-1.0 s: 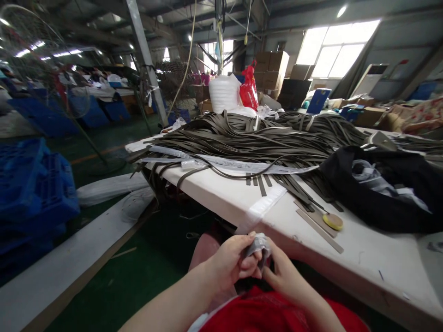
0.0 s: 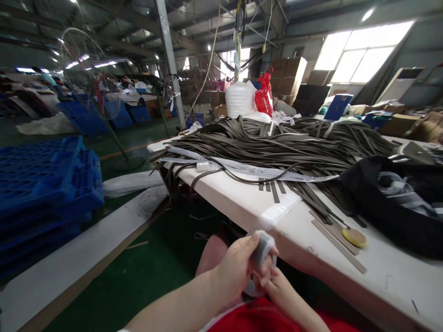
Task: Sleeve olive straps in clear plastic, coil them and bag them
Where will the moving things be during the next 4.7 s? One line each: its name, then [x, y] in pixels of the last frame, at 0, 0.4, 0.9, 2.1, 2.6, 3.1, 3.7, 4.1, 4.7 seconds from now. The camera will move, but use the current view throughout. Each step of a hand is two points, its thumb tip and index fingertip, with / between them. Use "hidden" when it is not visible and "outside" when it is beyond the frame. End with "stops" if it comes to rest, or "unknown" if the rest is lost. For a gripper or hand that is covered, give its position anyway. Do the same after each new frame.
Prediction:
olive strap in clear plastic sleeve: [262, 249] [269, 262] [252, 254] [265, 253] [235, 210] [264, 240] [260, 256] [278, 251] [286, 307]
left hand: [254, 228]/[273, 253] [272, 275]/[267, 250] [254, 230]/[246, 266] [257, 232]/[261, 270] [222, 197]/[236, 209] [276, 255]/[270, 244] [253, 226]/[260, 262] [270, 237]/[283, 246] [293, 301]/[295, 285]

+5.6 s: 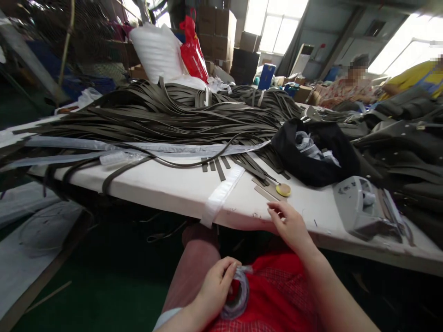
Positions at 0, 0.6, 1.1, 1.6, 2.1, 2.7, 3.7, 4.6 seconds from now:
olive strap in clear plastic sleeve: [237, 291] [232, 294] [228, 299] [228, 309] [227, 305] [235, 311] [238, 309] [239, 306]
short brown and white paper strip: [269, 191] [270, 191] [276, 187] [237, 296] [233, 286] [239, 283] [240, 282] [248, 292]
left hand: [238, 263]/[241, 270] [233, 264]/[236, 270] [230, 268]/[227, 277] [231, 272]/[240, 276] [228, 273]/[236, 273] [240, 283]/[240, 299] [241, 287]/[235, 280] [248, 280]/[243, 274]
right hand: [268, 214]/[265, 210] [278, 202]/[277, 207] [286, 205]/[284, 202] [241, 305]/[252, 312] [238, 298]/[241, 298] [232, 269]/[240, 285] [238, 288]/[244, 283] [256, 299]/[242, 282]

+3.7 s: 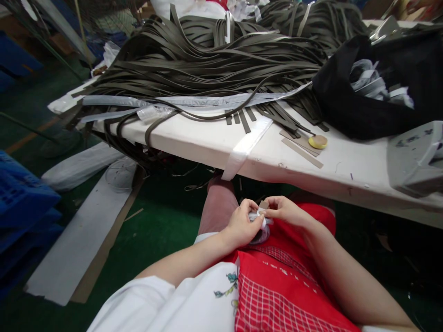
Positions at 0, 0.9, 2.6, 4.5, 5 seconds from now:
olive strap in clear plastic sleeve: [259, 228] [258, 227] [271, 213] [271, 195] [410, 58]
short brown and white paper strip: [262, 210] [268, 217] [280, 214] hidden hidden
left hand: [262, 216]/[257, 211] [269, 210]/[264, 208] [278, 215]/[275, 211] unknown
right hand: [260, 214]/[265, 214] [274, 223]/[263, 212] [409, 191]/[401, 198] [275, 207]/[269, 195] [361, 94]/[352, 101]

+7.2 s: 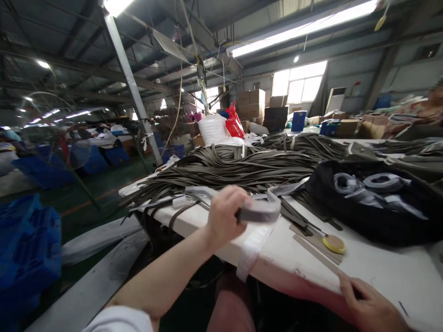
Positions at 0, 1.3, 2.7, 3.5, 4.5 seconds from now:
olive strap in clear plastic sleeve: [260, 210] [244, 287] [274, 304] [272, 311] [272, 303]
left hand: [248, 206]/[248, 207] [230, 251]/[232, 252] unknown
right hand: [343, 282]/[340, 286] outside [289, 308]/[273, 292] [305, 317]/[283, 304] [277, 291]/[272, 268]

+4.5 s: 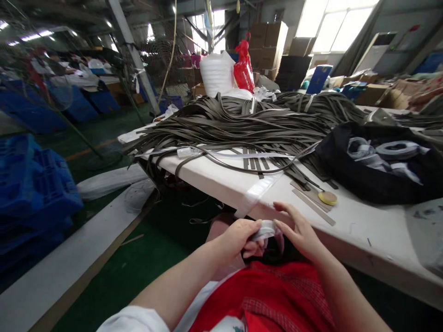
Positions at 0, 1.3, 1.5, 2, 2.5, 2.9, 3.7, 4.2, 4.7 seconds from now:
olive strap in clear plastic sleeve: [267, 231] [250, 225] [236, 207] [258, 220] [240, 215] [213, 184] [230, 212] [211, 191] [239, 212]
left hand: [262, 221]/[262, 245] [239, 204]/[247, 232] [216, 189]/[229, 204] [244, 218]/[240, 231] [226, 190]/[236, 218] [189, 173]/[207, 176] [217, 191]/[221, 216] [196, 175]/[203, 185] [248, 218]/[239, 219]
right hand: [275, 222]/[272, 208] [252, 237]/[245, 230] [243, 242]/[241, 247] [280, 224]/[275, 230] [249, 245]/[242, 241] [244, 243]/[244, 254] [261, 223]/[256, 219] [260, 229]/[257, 222] [273, 230]/[271, 242]

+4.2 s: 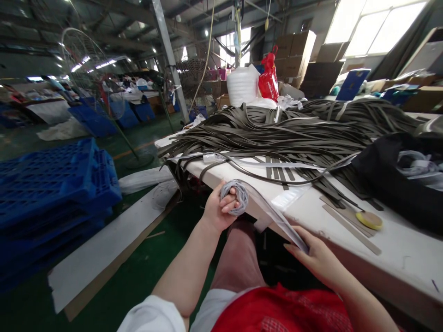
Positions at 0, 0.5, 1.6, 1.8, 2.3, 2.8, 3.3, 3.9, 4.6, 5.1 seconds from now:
olive strap in clear plastic sleeve: [237, 197] [265, 222] [294, 284] [297, 286] [298, 298] [288, 299] [282, 297] [280, 300] [281, 302] [287, 304]
short brown and white paper strip: [352, 230] [352, 230] [352, 230] [352, 230] [352, 230] [352, 230] [348, 211] [293, 294] [296, 284] [310, 300]
left hand: [224, 181]/[232, 191] [275, 230]/[265, 230] [295, 264]/[287, 239] [305, 278]/[308, 265] [311, 276]/[312, 280] [293, 269]/[295, 283] [286, 269]/[287, 279] [271, 256]/[289, 282] [277, 262]/[285, 280] [290, 269]/[298, 286]
right hand: [287, 245]/[282, 236] [305, 248]/[301, 261] [296, 281]/[296, 281] [299, 288]/[297, 288] [301, 287]/[296, 287] [350, 228]/[352, 224] [355, 225]/[354, 228] [301, 305]/[303, 321] [307, 300]/[305, 303] [329, 321]/outside

